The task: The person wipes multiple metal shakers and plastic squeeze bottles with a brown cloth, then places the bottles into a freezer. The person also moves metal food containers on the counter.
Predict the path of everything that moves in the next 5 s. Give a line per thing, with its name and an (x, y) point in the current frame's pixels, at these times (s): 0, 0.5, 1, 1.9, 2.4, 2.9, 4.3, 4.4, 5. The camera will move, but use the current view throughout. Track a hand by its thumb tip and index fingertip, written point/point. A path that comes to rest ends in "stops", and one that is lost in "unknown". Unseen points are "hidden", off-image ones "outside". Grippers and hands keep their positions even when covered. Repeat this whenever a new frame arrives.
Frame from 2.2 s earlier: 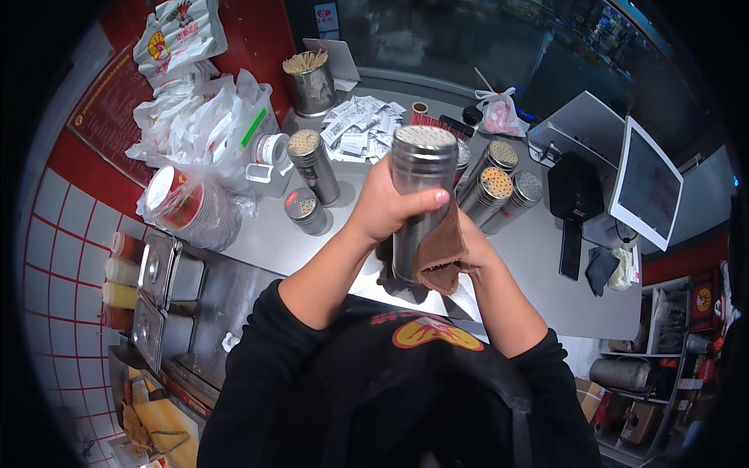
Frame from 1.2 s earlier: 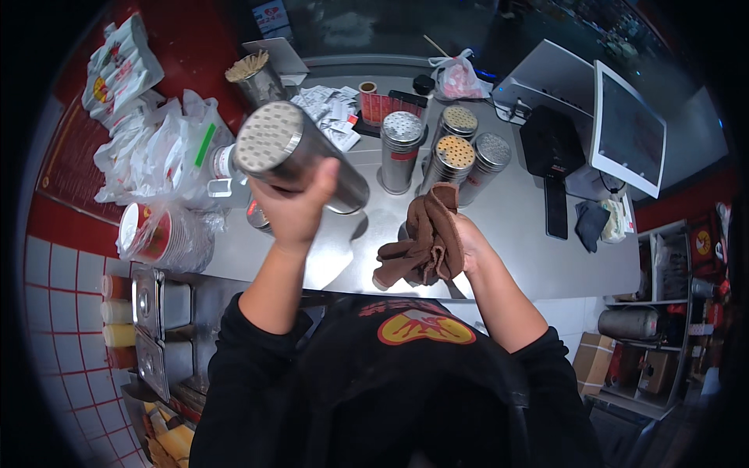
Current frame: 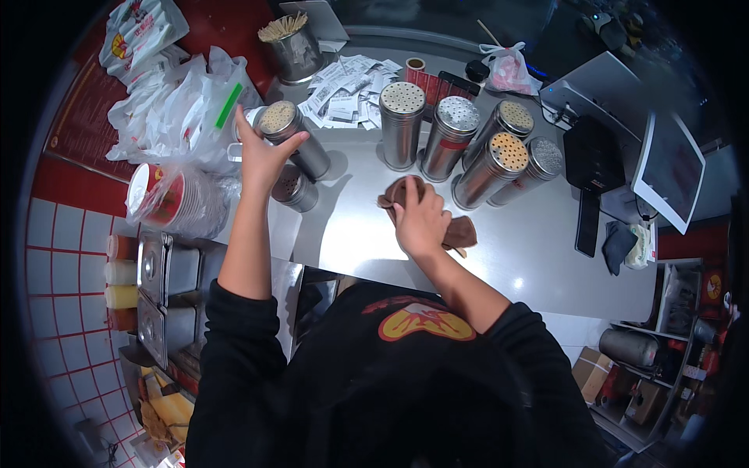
brown cloth: (424, 213) (484, 273) (497, 276) (419, 252) (429, 176) (446, 231) (405, 237) (407, 236) (408, 224)
tall metal shaker with beige top and green label: (294, 139) (287, 134) (374, 200) (415, 202) (440, 212) (426, 197) (359, 153) (358, 149) (322, 133)
left hand: (305, 132)/(248, 108) (307, 138)/(275, 109) (390, 195)/(368, 153) (425, 238)/(397, 166) (370, 206)/(395, 221) (369, 218)/(373, 205) (358, 131)/(369, 113) (343, 120)/(357, 107) (350, 122)/(302, 107)
right hand: (396, 214)/(406, 185) (479, 282)/(482, 259) (525, 234)/(510, 241) (409, 230)/(413, 167) (496, 234)/(441, 164) (493, 192)/(462, 149) (385, 223)/(401, 166) (386, 216)/(405, 164) (432, 182)/(415, 187)

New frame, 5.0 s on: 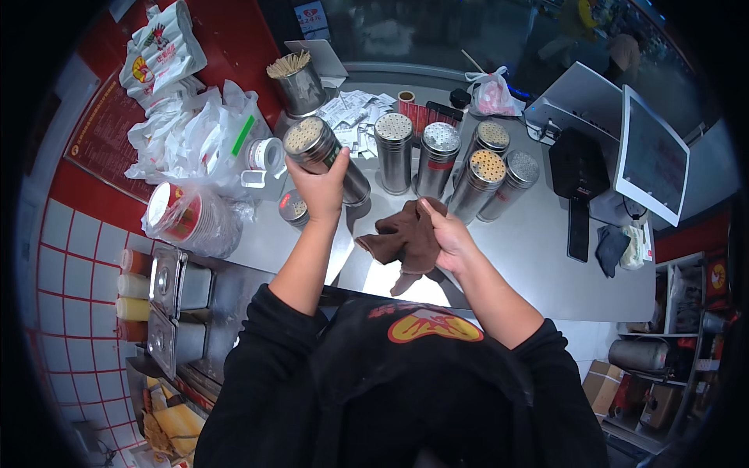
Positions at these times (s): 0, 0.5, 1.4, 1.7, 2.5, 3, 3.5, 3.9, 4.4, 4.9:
brown cloth: (405, 240) (432, 250) (385, 240) (402, 272) (477, 227) (487, 258) (546, 274) (519, 262) (366, 257) (286, 279)
tall metal shaker with beige top and green label: (326, 160) (346, 161) stops
short metal shaker with red sticker: (295, 209) (295, 209) (351, 228) (368, 209) (449, 241) (454, 230) (401, 208) stops
crumpled white tissue: (242, 345) (242, 345) (242, 345) (242, 345) (242, 345) (242, 345) (242, 345) (242, 345) (243, 338) (266, 382)
left hand: (350, 150)/(308, 138) (335, 181)/(283, 166) (365, 248)/(370, 206) (396, 228)/(372, 194) (436, 256)/(444, 211) (457, 255)/(445, 217) (418, 224)/(388, 194) (386, 295)/(373, 282) (244, 338)/(238, 336) (263, 380)/(258, 376)
right hand: (424, 201)/(410, 207) (422, 268)/(423, 245) (391, 207)/(382, 190) (412, 216)/(387, 223) (477, 245)/(474, 219) (492, 275)/(479, 256) (550, 270)/(549, 251) (514, 276)/(507, 251) (376, 271)/(356, 254) (298, 276)/(282, 266)

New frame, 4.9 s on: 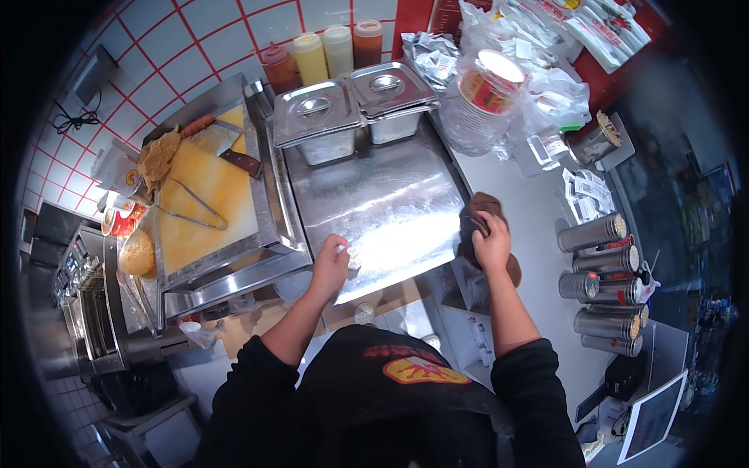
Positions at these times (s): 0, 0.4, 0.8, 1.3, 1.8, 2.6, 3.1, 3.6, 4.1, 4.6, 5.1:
brown cloth: (482, 225) (446, 240) (482, 218) (518, 202) hidden hidden (529, 199) stops
crumpled white tissue: (350, 256) (321, 300) (330, 299) (331, 223) hidden hidden hidden hidden hidden hidden hidden
red sauce squeeze bottle with pink cap: (280, 68) (280, 68) (280, 68) (280, 68) (280, 68) (249, 18) (507, 154) (574, 235) stops
orange-red sauce squeeze bottle with clear cap: (367, 44) (367, 44) (367, 44) (367, 44) (367, 44) (400, 9) (607, 233) (590, 274) stops
yellow sauce squeeze bottle: (311, 60) (311, 60) (311, 60) (311, 60) (311, 60) (311, 60) (311, 60) (311, 60) (311, 60) (305, 48) outside
white sauce squeeze bottle: (338, 51) (338, 51) (338, 51) (338, 51) (338, 51) (338, 51) (338, 51) (338, 51) (338, 51) (339, 55) (379, 10)
left hand: (349, 251)/(348, 243) (314, 303)/(322, 306) (323, 289)/(328, 290) (319, 185)/(328, 197) (283, 81)/(258, 83) (263, 16)/(230, 16) (496, 165)/(479, 113) (563, 259)/(568, 216) (327, 40)/(307, 31) (316, 44)/(294, 35) (219, 4)/outside
right hand: (480, 230)/(482, 211) (464, 240)/(459, 215) (495, 201)/(491, 179) (521, 200)/(524, 188) (396, 70)/(393, 57) (387, 11)/outside (605, 240)/(619, 203) (575, 269)/(604, 264) (497, 241)/(497, 226) (335, 61)/(358, 37) (364, 16)/outside

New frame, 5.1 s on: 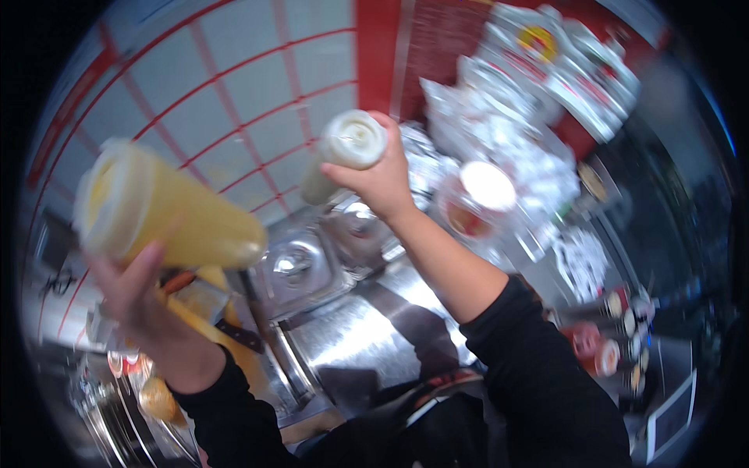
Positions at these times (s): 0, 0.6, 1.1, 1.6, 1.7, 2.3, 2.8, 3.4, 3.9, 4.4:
brown cloth: (525, 304) (525, 304) (525, 304) (525, 304) (525, 304) (540, 318) (533, 327) (522, 350) (528, 295) (528, 295)
red sauce squeeze bottle with pink cap: (582, 339) (582, 339) (582, 339) (569, 336) (566, 334) (534, 307) (534, 310) (511, 337) (525, 340) (563, 340)
yellow sauce squeeze bottle: (170, 213) (563, 415) (602, 394) (595, 398) stops
white sauce squeeze bottle: (342, 152) (582, 438) (601, 420) (605, 426) stops
left hand: (145, 244)/(119, 172) (551, 440)/(576, 396) (593, 414)/(611, 373) (547, 346)/(548, 307) (552, 342)/(548, 311) (510, 288)/(503, 267) (514, 281)/(503, 265) (535, 340)/(508, 305) (519, 333)/(503, 306) (552, 357)/(555, 319)
right hand: (325, 168)/(365, 118) (576, 447)/(603, 420) (606, 422)/(626, 416) (562, 438)/(561, 434) (540, 422)/(538, 418) (533, 322)/(543, 307) (525, 348)/(537, 336) (533, 326)/(512, 324) (516, 360)/(518, 342) (550, 368)/(580, 354)

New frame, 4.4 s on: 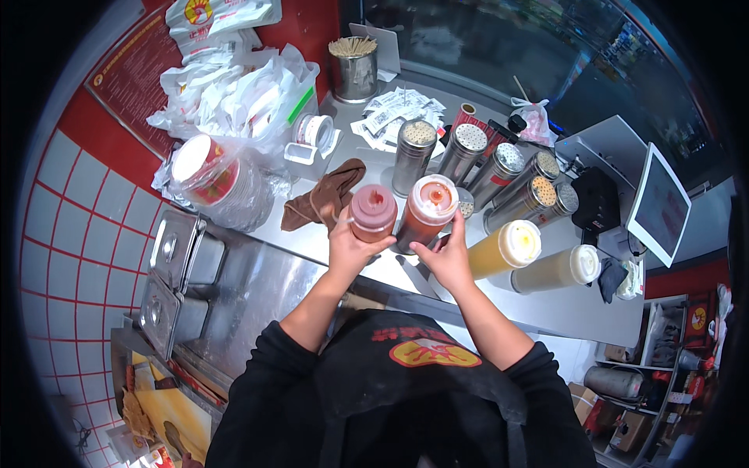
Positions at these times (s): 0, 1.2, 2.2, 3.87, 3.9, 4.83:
brown cloth: (324, 195) (383, 306) (307, 211) hidden hidden (320, 192)
tall metal shaker with whitish top: (462, 153) (462, 153) (462, 153) (276, 110) (241, 150) (187, 350)
orange-red sauce squeeze bottle with clear cap: (426, 213) (439, 248) (437, 232) (422, 218) stops
left hand: (395, 239)/(367, 199) (368, 273)/(386, 271) (305, 200)/(305, 195) (335, 244)/(232, 185) (341, 243)/(227, 186) (213, 328)/(200, 350)
right hand: (415, 249)/(450, 210) (427, 262)/(431, 233) (411, 260)/(440, 216) unknown

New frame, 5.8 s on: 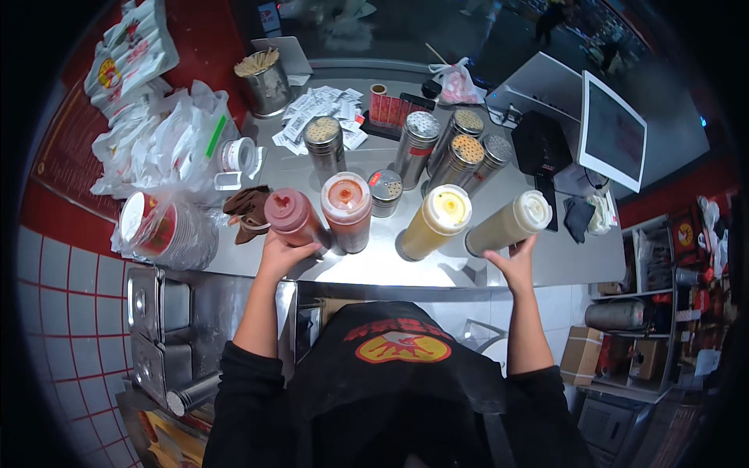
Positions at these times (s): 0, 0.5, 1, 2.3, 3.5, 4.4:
red sauce squeeze bottle with pink cap: (296, 222) (328, 254) (366, 250) hidden outside hidden
orange-red sauce squeeze bottle with clear cap: (348, 211) (348, 211) (349, 204) (389, 218) outside hidden
yellow sauce squeeze bottle: (434, 221) (434, 221) (409, 200) (442, 256) outside hidden
white sauce squeeze bottle: (509, 225) (457, 277) (421, 255) (398, 291) outside hidden
left hand: (317, 249)/(304, 225) (348, 287)/(314, 219) (384, 290)/(326, 222) (466, 214)/(465, 251) outside unknown
right hand: (488, 249)/(526, 217) (434, 302)/(456, 245) (400, 291)/(429, 210) (400, 310)/(463, 260) outside outside

